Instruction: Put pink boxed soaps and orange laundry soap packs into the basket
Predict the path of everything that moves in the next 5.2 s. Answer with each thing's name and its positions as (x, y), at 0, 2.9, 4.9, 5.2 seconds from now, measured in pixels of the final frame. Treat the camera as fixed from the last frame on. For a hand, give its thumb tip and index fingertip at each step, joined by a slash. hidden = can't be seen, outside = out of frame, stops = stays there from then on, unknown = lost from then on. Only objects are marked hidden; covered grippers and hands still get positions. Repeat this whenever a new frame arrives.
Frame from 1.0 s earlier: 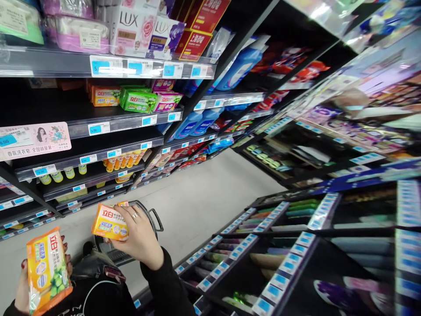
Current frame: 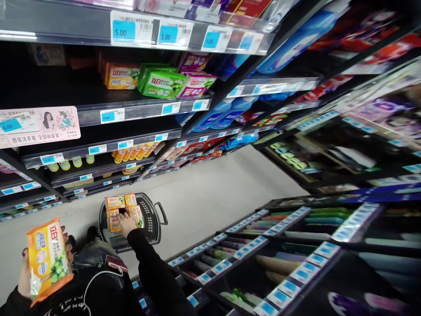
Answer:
right hand: (117, 229)/(117, 218) (119, 229)/(119, 217) (137, 211)/(137, 208) (140, 204)/(141, 203)

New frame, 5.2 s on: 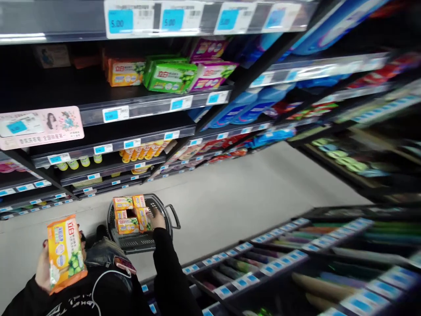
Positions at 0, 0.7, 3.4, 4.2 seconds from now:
orange laundry soap pack: (66, 253) (59, 256) (62, 258) (85, 237)
orange laundry soap pack: (145, 219) (115, 247) hidden (132, 200)
left hand: (48, 242)/(69, 234) (54, 245)/(61, 228) (58, 242)/(66, 234) (76, 228)/(78, 219)
right hand: (147, 206)/(149, 205) (118, 225)/(85, 234) unknown

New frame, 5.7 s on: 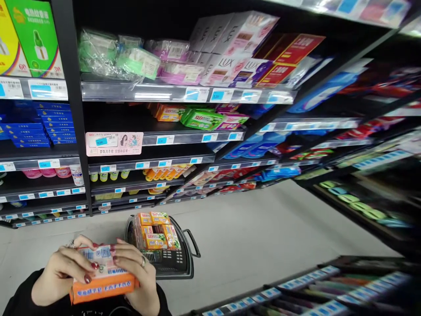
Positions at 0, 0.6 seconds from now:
orange laundry soap pack: (103, 273) (102, 246)
left hand: (90, 281)/(88, 286) (91, 244)/(93, 228)
right hand: (116, 269)/(114, 259) (99, 260)/(112, 229)

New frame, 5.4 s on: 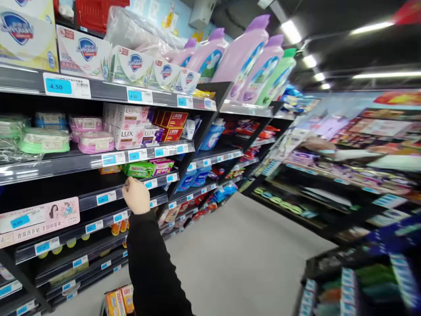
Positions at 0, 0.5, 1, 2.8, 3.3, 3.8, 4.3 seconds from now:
orange laundry soap pack: (111, 169) (108, 172) outside hidden outside hidden outside
right hand: (125, 184)/(125, 182) (109, 168)/(111, 163) outside unknown

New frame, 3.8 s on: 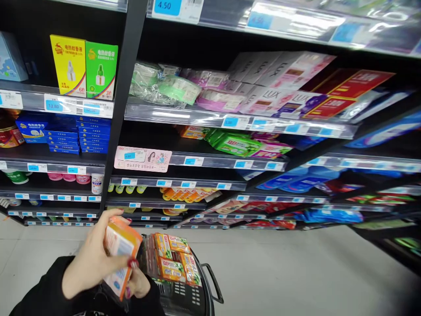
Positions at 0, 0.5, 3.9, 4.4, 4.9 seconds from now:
orange laundry soap pack: (121, 257) (123, 244) hidden hidden hidden
orange laundry soap pack: (194, 133) (194, 133) (227, 126) (228, 217) (194, 239)
left hand: (127, 256)/(121, 215) (120, 220)/(117, 213) unknown

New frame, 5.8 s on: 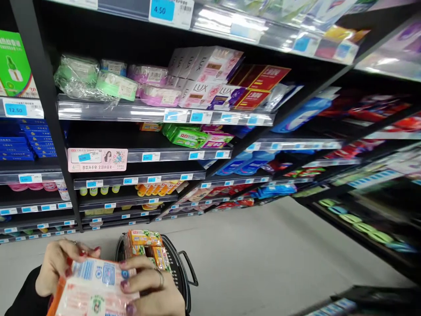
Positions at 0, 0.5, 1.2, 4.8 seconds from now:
orange laundry soap pack: (95, 290) (111, 263) (99, 268) hidden
orange laundry soap pack: (151, 127) (151, 127) (151, 127) (116, 202)
left hand: (63, 288)/(64, 278) (89, 251)/(89, 250) (94, 260)/(93, 247) unknown
right hand: outside/(131, 315) (132, 283)/(129, 245) (99, 301)/(109, 252) (116, 205)/(110, 174)

